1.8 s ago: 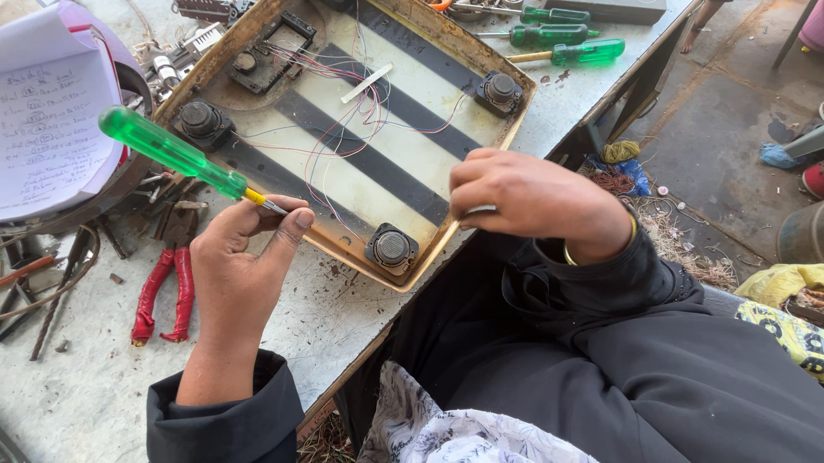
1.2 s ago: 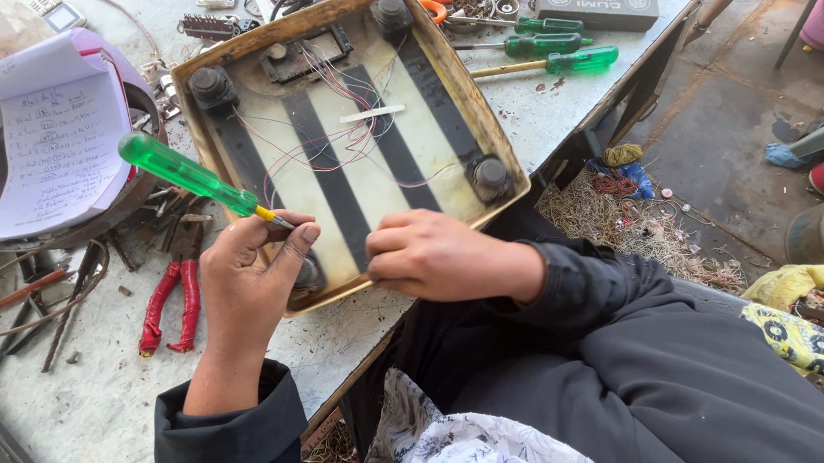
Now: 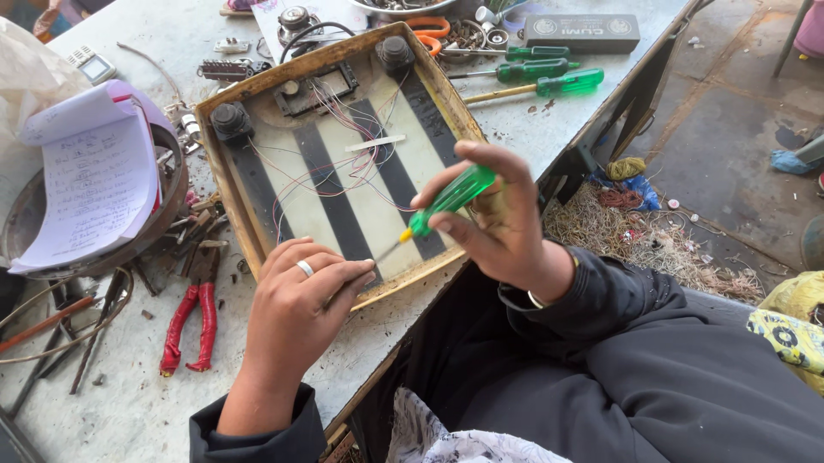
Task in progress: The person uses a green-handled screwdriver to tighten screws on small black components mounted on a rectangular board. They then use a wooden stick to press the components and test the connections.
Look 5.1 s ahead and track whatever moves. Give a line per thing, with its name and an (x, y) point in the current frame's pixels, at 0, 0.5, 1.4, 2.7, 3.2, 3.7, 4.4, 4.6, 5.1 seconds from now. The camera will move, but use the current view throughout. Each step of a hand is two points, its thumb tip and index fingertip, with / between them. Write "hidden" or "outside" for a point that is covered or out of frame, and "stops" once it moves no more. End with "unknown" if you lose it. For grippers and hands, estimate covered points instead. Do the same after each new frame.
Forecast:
green-handled screwdriver with yellow collar: (425, 221) (534, 142) (509, 155) (477, 161) (495, 177) (483, 183) (471, 217) (462, 206) (468, 213)
left hand: (367, 275)/(366, 263) (331, 265)/(319, 245) (296, 284)/(275, 261) (233, 263)/(206, 225) (381, 236)/(362, 192) (478, 219)/(479, 180) (475, 235)/(468, 203) (475, 231)/(465, 199) (479, 236)/(467, 205)
right hand: (439, 223)/(465, 144) (543, 130)/(604, 82) (516, 140)/(557, 98) (470, 142)/(475, 106) (483, 186)/(505, 149) (492, 204)/(496, 152) (505, 236)/(465, 196) (497, 211)/(455, 172) (506, 237)/(463, 183)

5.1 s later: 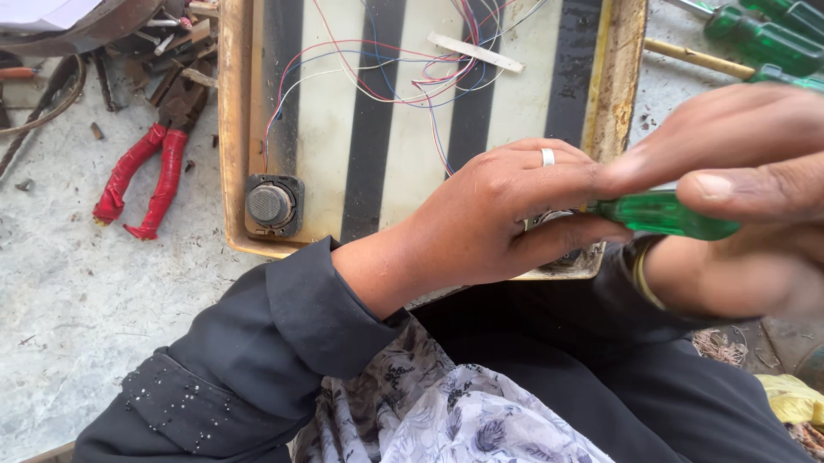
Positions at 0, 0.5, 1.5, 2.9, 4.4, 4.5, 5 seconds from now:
green-handled screwdriver with yellow collar: (627, 210) (645, 204) (652, 204) (652, 162) (658, 170) (656, 169) (665, 178)
left hand: (611, 244)/(631, 195) (621, 236)/(645, 182) (591, 217)/(635, 186) (607, 194)/(600, 170) (626, 200)/(610, 177) stops
right hand: (651, 268)/(687, 184) (775, 240)/(702, 203) (823, 253)/(815, 261) (669, 141)/(771, 102) (717, 157)/(788, 98) (724, 157)/(789, 110) (753, 176)/(789, 153)

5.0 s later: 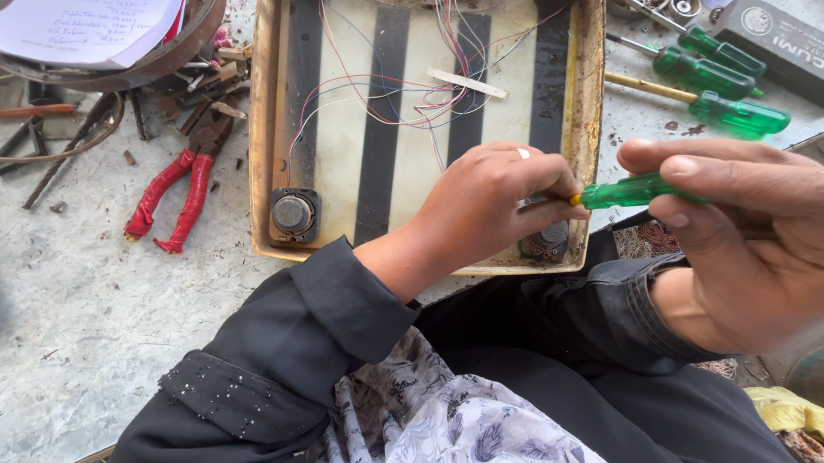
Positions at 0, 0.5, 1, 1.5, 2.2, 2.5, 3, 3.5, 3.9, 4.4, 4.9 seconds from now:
green-handled screwdriver with yellow collar: (608, 195) (606, 193) (605, 196) (615, 190) (609, 194) (602, 193) (608, 184) (611, 170) (612, 188) (616, 188) (618, 194)
left hand: (580, 216)/(562, 197) (577, 215)/(580, 192) (585, 220)/(563, 203) (591, 219)/(607, 179) (594, 220)/(569, 195) (604, 235)/(619, 175) (608, 220)/(620, 167) (607, 207)/(612, 168) (608, 227)/(623, 171) (607, 227)/(619, 172) (600, 221)/(613, 181)
right hand: (666, 189)/(688, 171) (620, 200)/(669, 155) (653, 186)/(688, 150) (676, 175)/(693, 148) (697, 184)/(681, 157) (704, 188)/(645, 178) (630, 176)/(651, 134) (654, 157)/(665, 110) (657, 175)/(655, 137) (654, 166)/(671, 134) (717, 197)/(656, 167)

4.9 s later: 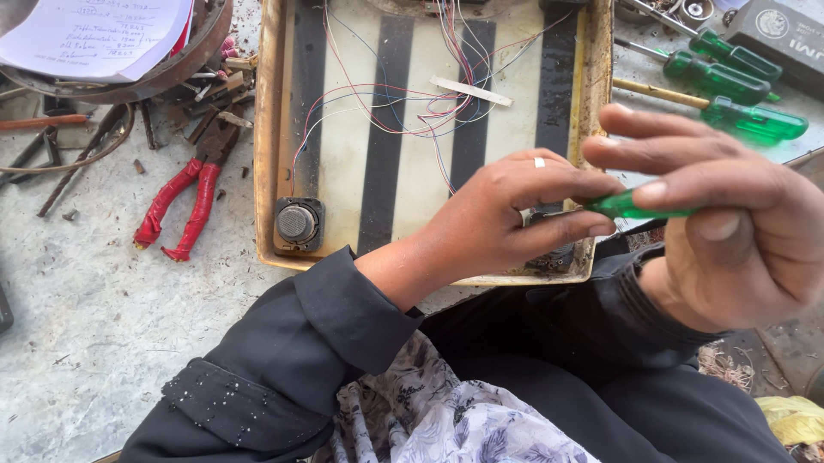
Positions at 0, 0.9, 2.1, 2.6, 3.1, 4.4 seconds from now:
green-handled screwdriver with yellow collar: (618, 206) (614, 192) (611, 204) (616, 215) (631, 198) (650, 188)
left hand: (603, 231)/(616, 191) (606, 228)/(610, 178) (597, 238)/(603, 178) (607, 241)/(606, 199) (603, 225)/(621, 183) (586, 222)/(597, 179)
right hand: (715, 214)/(655, 181) (644, 171)/(670, 132) (655, 204)/(654, 173) (660, 229)/(644, 186) (679, 191)/(662, 133) (633, 191)/(661, 120)

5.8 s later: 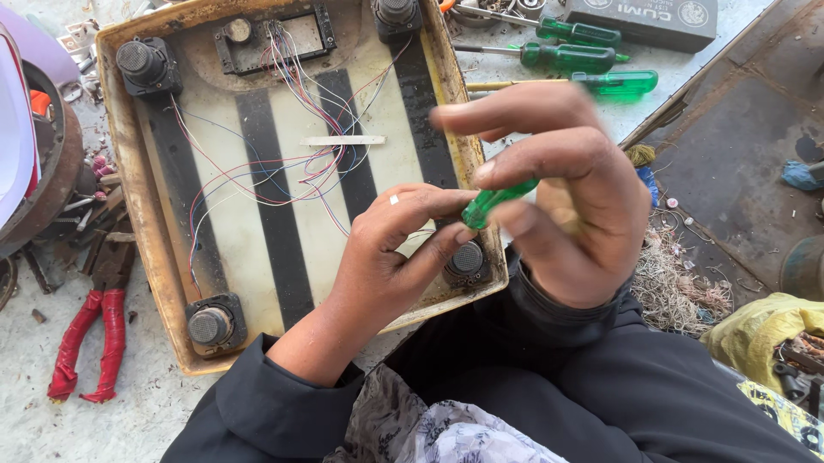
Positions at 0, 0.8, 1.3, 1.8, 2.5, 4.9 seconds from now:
green-handled screwdriver with yellow collar: (482, 208) (468, 218) (477, 220) (468, 213) (463, 226) (532, 301)
left hand: (468, 232)/(475, 196) (472, 242)/(466, 212) (474, 252)/(466, 225) (458, 238)/(458, 213) (464, 249)/(462, 230) (510, 321)/(507, 302)
right hand: (498, 219)/(498, 171) (461, 207)/(484, 157) (509, 198)/(538, 158) (482, 203)/(518, 175) (467, 206)/(497, 173) unknown

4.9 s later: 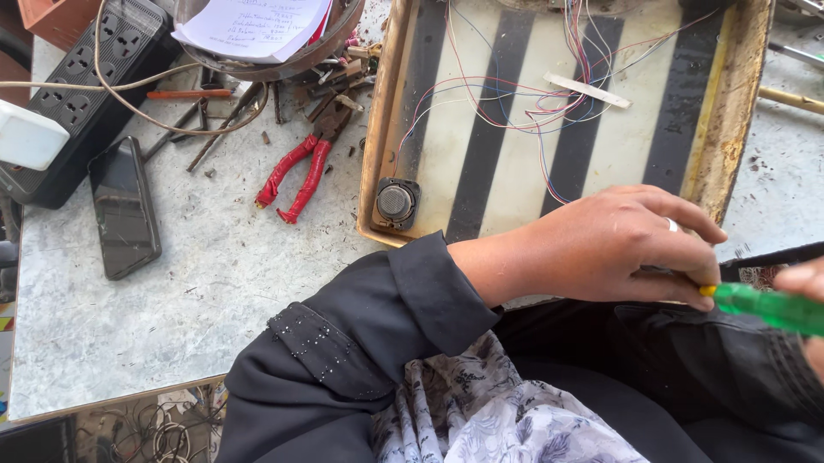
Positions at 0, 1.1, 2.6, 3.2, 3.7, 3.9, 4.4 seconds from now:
green-handled screwdriver with yellow collar: (744, 300) (747, 254) (740, 281) (729, 264) (737, 278) (730, 262) (729, 252)
left hand: (702, 309)/(706, 289) (727, 298)/(760, 251) (718, 309)/(737, 266) (713, 301)/(729, 250) (714, 302)/(735, 261) (716, 296)/(731, 253) (713, 288)/(729, 243)

